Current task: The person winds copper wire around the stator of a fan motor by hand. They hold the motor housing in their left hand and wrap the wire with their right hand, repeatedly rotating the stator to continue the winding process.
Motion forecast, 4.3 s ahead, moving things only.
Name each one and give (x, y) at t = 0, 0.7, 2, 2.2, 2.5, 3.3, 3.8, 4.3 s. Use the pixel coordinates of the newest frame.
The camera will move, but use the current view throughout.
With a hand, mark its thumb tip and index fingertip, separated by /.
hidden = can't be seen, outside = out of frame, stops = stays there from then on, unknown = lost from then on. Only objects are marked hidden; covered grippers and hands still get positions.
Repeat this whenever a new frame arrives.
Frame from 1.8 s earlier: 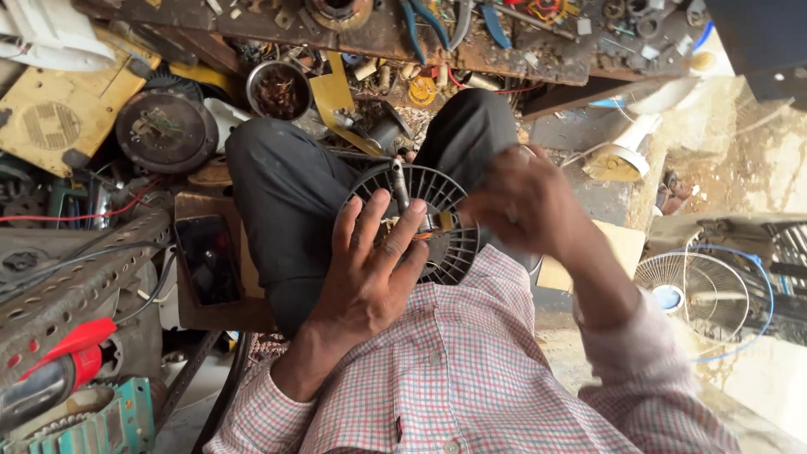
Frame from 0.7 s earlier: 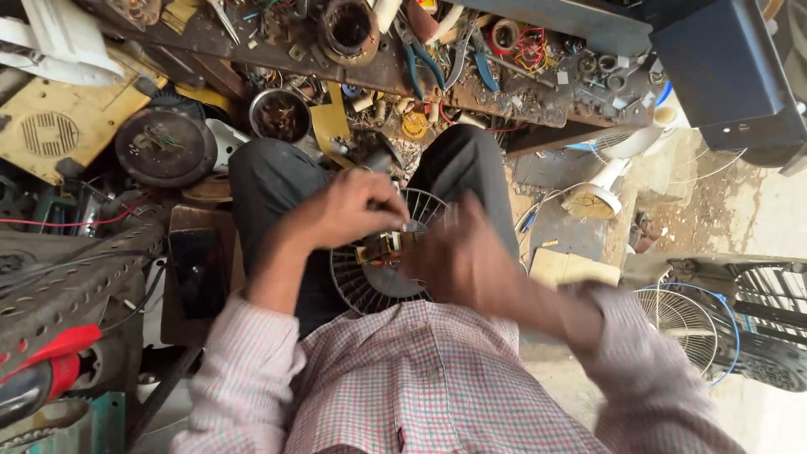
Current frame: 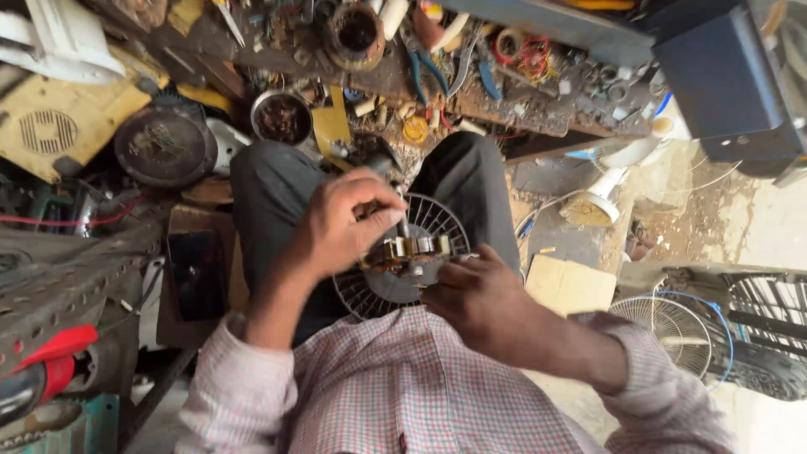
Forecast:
left hand: (411, 221)/(415, 212) (417, 257)/(417, 248) (417, 267)/(421, 254) (417, 209)/(410, 200) (419, 227)/(419, 219) (416, 260)/(419, 245) (413, 222)/(411, 213) (423, 209)/(411, 198)
right hand: (439, 282)/(437, 283) (452, 277)/(454, 269) (456, 249)/(455, 240) (434, 190)/(434, 187) (442, 296)/(441, 287) (456, 258)/(451, 248) (432, 288)/(434, 277) (435, 190)/(433, 183)

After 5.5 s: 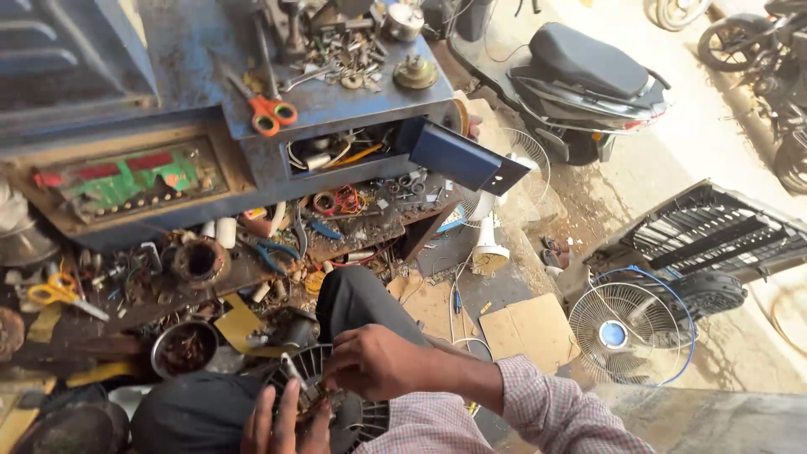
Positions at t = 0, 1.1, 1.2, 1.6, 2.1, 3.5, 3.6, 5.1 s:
thin copper wire: hidden (344, 428) (326, 345) hidden hidden hidden hidden hidden
left hand: (326, 408)/(325, 392) (306, 378)/(303, 372) (313, 402)/(311, 396) (310, 357)/(298, 361) (318, 408)/(311, 401) (323, 420)/(318, 410) (315, 418)/(312, 419) (315, 363)/(307, 361)
right hand: (339, 385)/(331, 383) (352, 430)/(355, 418) (376, 416)/(368, 410) (318, 334)/(314, 331) (324, 348)/(320, 340) (351, 368)/(347, 362) (331, 346)/(329, 341) (327, 381)/(323, 381)

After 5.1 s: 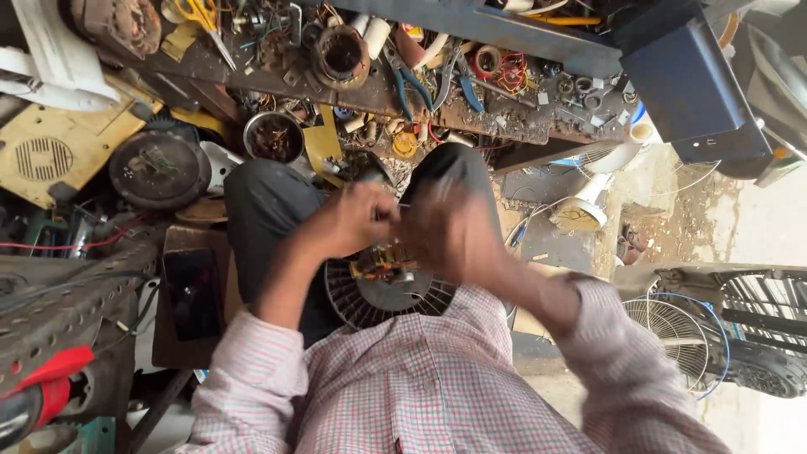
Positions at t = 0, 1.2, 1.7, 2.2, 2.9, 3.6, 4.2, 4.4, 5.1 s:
fan motor stator with shaft and copper coils: (388, 261) (395, 256) (409, 253) (398, 254) (395, 258) (390, 260) (399, 256) stops
thin copper wire: hidden hidden hidden (441, 249) (417, 295) (417, 258) (418, 231) (402, 185) (405, 184)
left hand: (410, 224)/(402, 217) (407, 220)/(396, 212) (401, 241)/(398, 226) (406, 282)/(407, 265) (394, 230)/(390, 219) (405, 221)/(396, 214) (408, 284)/(402, 276) (409, 219)/(399, 219) (410, 217)/(396, 214)
right hand: (413, 246)/(410, 243) (418, 210)/(417, 206) (423, 200)/(423, 196) (452, 262)/(448, 258) (418, 301)/(422, 295) (410, 223)/(406, 218) (429, 238)/(423, 232) (412, 190)/(414, 183) (418, 191)/(419, 187)

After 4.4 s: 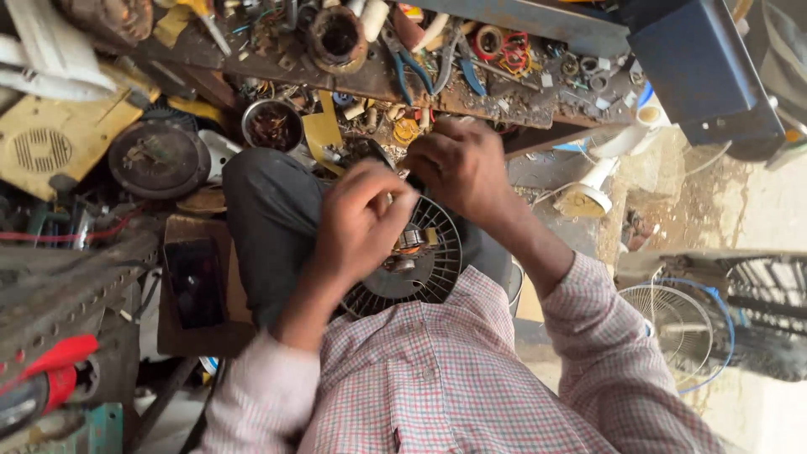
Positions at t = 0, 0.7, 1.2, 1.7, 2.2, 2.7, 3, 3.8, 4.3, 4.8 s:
fan motor stator with shaft and copper coils: (405, 241) (404, 242) (399, 246) (392, 244) (407, 242) (400, 242) (394, 244) (396, 247) (401, 243) (388, 247)
thin copper wire: (402, 172) (405, 171) (444, 256) hidden hidden hidden hidden hidden (442, 257) (433, 241)
left hand: (409, 206)/(399, 206) (410, 204)/(396, 201) (408, 273)/(408, 263) (412, 202)/(396, 200) (403, 216)/(398, 209) (402, 265)/(408, 249) (405, 203)/(395, 198) (390, 224)/(392, 214) (404, 269)/(408, 255) (406, 201)/(398, 198)
right hand: (412, 176)/(414, 169) (418, 177)/(419, 174) (461, 268)/(458, 259) (413, 216)/(426, 212) (418, 189)/(419, 185) (436, 224)/(433, 215) (416, 218)/(424, 216) (425, 284)/(429, 287) (444, 254)/(443, 249) (403, 220)/(407, 225)

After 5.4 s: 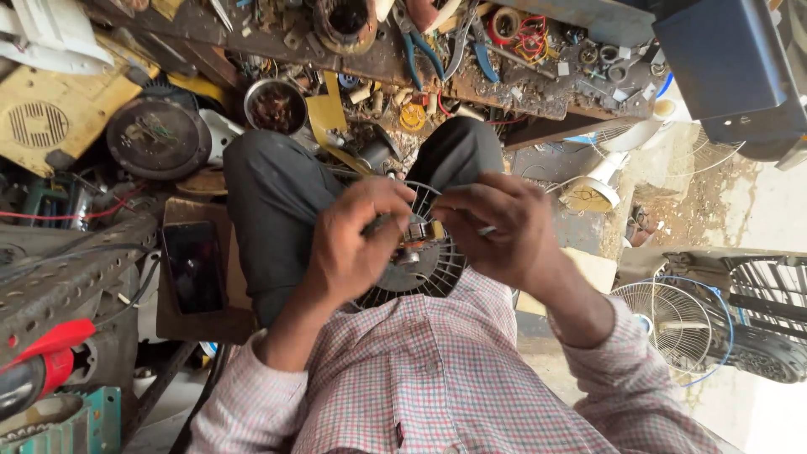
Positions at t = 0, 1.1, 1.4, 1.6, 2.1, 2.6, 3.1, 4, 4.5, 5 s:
fan motor stator with shaft and copper coils: (411, 235) (403, 234) (414, 233) (387, 240) (410, 233) (404, 232) (402, 230) (404, 242) stops
thin copper wire: (429, 211) (412, 158) (408, 146) (406, 151) (403, 163) hidden hidden hidden hidden hidden
left hand: (401, 216)/(400, 208) (415, 245)/(413, 241) (411, 206)/(399, 204) (418, 198)/(408, 190) (412, 200)/(400, 198) (413, 264)/(410, 251) (392, 249)/(390, 217) (402, 214)/(400, 194) (362, 205)/(358, 185) (372, 246)/(369, 207)
right hand: (438, 216)/(443, 208) (464, 235)/(463, 222) (420, 154)/(419, 150) (416, 234)/(423, 228) (412, 165)/(418, 159) (440, 215)/(443, 209) (454, 141)/(452, 150) (449, 201)/(407, 215) (452, 192)/(400, 210) (459, 209)/(414, 217)

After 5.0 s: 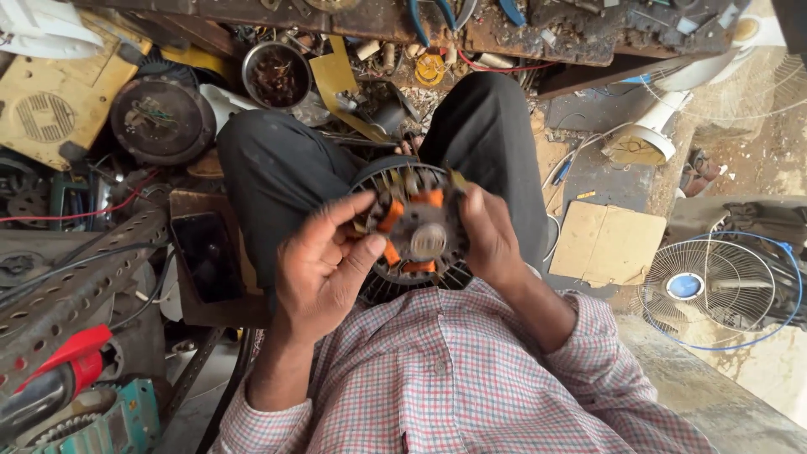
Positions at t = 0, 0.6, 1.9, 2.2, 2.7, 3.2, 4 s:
fan motor stator with shaft and copper coils: (416, 230) (411, 235) (426, 228) (421, 231) (403, 227) (423, 227) (397, 227)
left hand: (376, 241)/(370, 198) (383, 255)/(375, 224) (424, 207)/(413, 203) (415, 216)/(425, 205) (425, 187)/(423, 181) (419, 203)/(408, 200) (428, 195)/(422, 186)
right hand: (474, 194)/(425, 200) (464, 223)/(460, 210) (448, 165)/(447, 161) (437, 291)/(435, 281) (423, 215)/(437, 216) (439, 167)/(438, 161) (431, 238)/(439, 234)

